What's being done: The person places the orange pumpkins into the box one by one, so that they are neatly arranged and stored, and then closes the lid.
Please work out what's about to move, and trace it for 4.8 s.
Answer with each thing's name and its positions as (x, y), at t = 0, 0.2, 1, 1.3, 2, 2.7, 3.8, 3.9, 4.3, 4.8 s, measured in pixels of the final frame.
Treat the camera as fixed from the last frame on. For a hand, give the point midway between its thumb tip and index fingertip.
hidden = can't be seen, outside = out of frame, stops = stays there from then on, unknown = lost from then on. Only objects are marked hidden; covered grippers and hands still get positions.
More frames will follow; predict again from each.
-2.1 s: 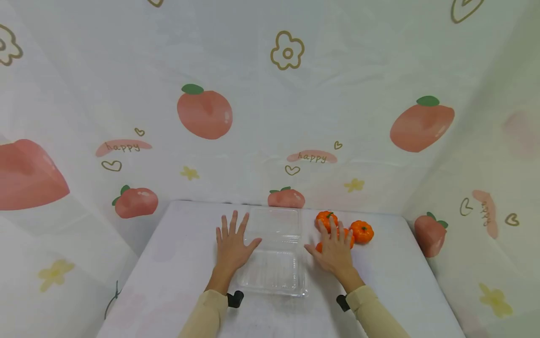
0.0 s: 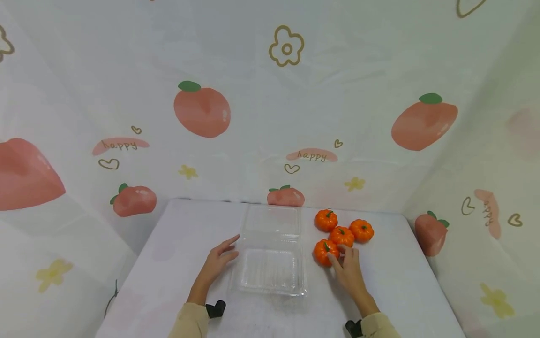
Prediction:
small orange pumpkin: (326, 253) (326, 253) (325, 252) (325, 252) (325, 250) (326, 237) (308, 228) (306, 228) (299, 229) (288, 229)
right hand: (333, 253) (333, 253) (332, 254) (331, 254) (331, 251) (330, 237) (310, 226) (309, 226) (301, 227) (290, 228)

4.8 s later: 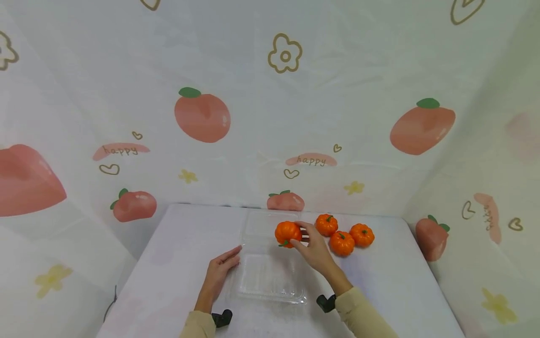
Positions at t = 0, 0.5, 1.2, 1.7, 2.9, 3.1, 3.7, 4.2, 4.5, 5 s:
small orange pumpkin: (288, 234) (277, 237) (265, 245) (259, 250) (253, 256) (253, 257) stops
right hand: (290, 233) (279, 237) (266, 244) (258, 249) (250, 257) (251, 256) (252, 263) (252, 263) (251, 260) (252, 249)

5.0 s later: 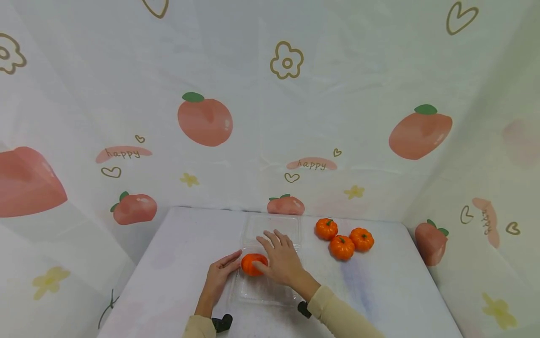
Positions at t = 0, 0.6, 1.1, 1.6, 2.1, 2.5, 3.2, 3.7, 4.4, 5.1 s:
right hand: (253, 252) (261, 251) (272, 248) (284, 247) (296, 245) (307, 244) (322, 246) (331, 250) (337, 248) (333, 251)

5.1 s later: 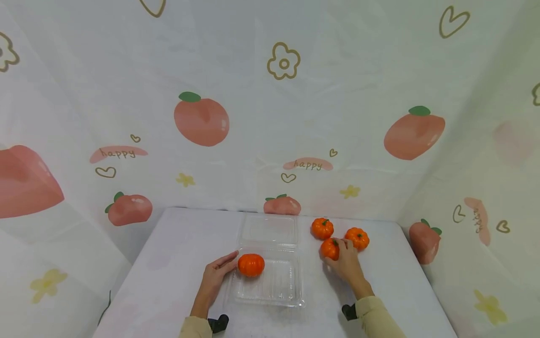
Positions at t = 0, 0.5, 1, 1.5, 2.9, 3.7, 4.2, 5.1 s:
small orange pumpkin: (332, 249) (327, 245) (318, 240) (309, 243) (278, 262) (263, 273) (258, 277) (252, 286)
right hand: (329, 251) (326, 245) (318, 237) (309, 238) (276, 260) (261, 272) (257, 275) (252, 282)

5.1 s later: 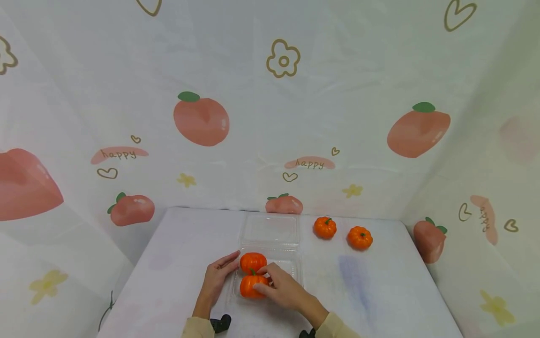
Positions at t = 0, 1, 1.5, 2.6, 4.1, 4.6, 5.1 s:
right hand: (254, 282) (253, 286) (264, 270) (289, 246) (320, 226) (324, 224) (327, 225)

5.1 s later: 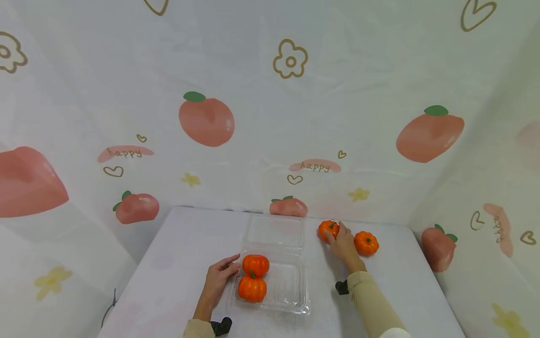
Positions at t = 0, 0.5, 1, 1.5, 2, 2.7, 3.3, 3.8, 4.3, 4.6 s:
small orange pumpkin: (329, 231) (330, 231) (329, 234) (329, 233) (328, 230) (320, 229) (310, 232) (304, 237) (295, 243) (291, 250)
right hand: (332, 229) (334, 231) (333, 233) (332, 232) (331, 229) (321, 227) (311, 230) (306, 235) (298, 242) (293, 250)

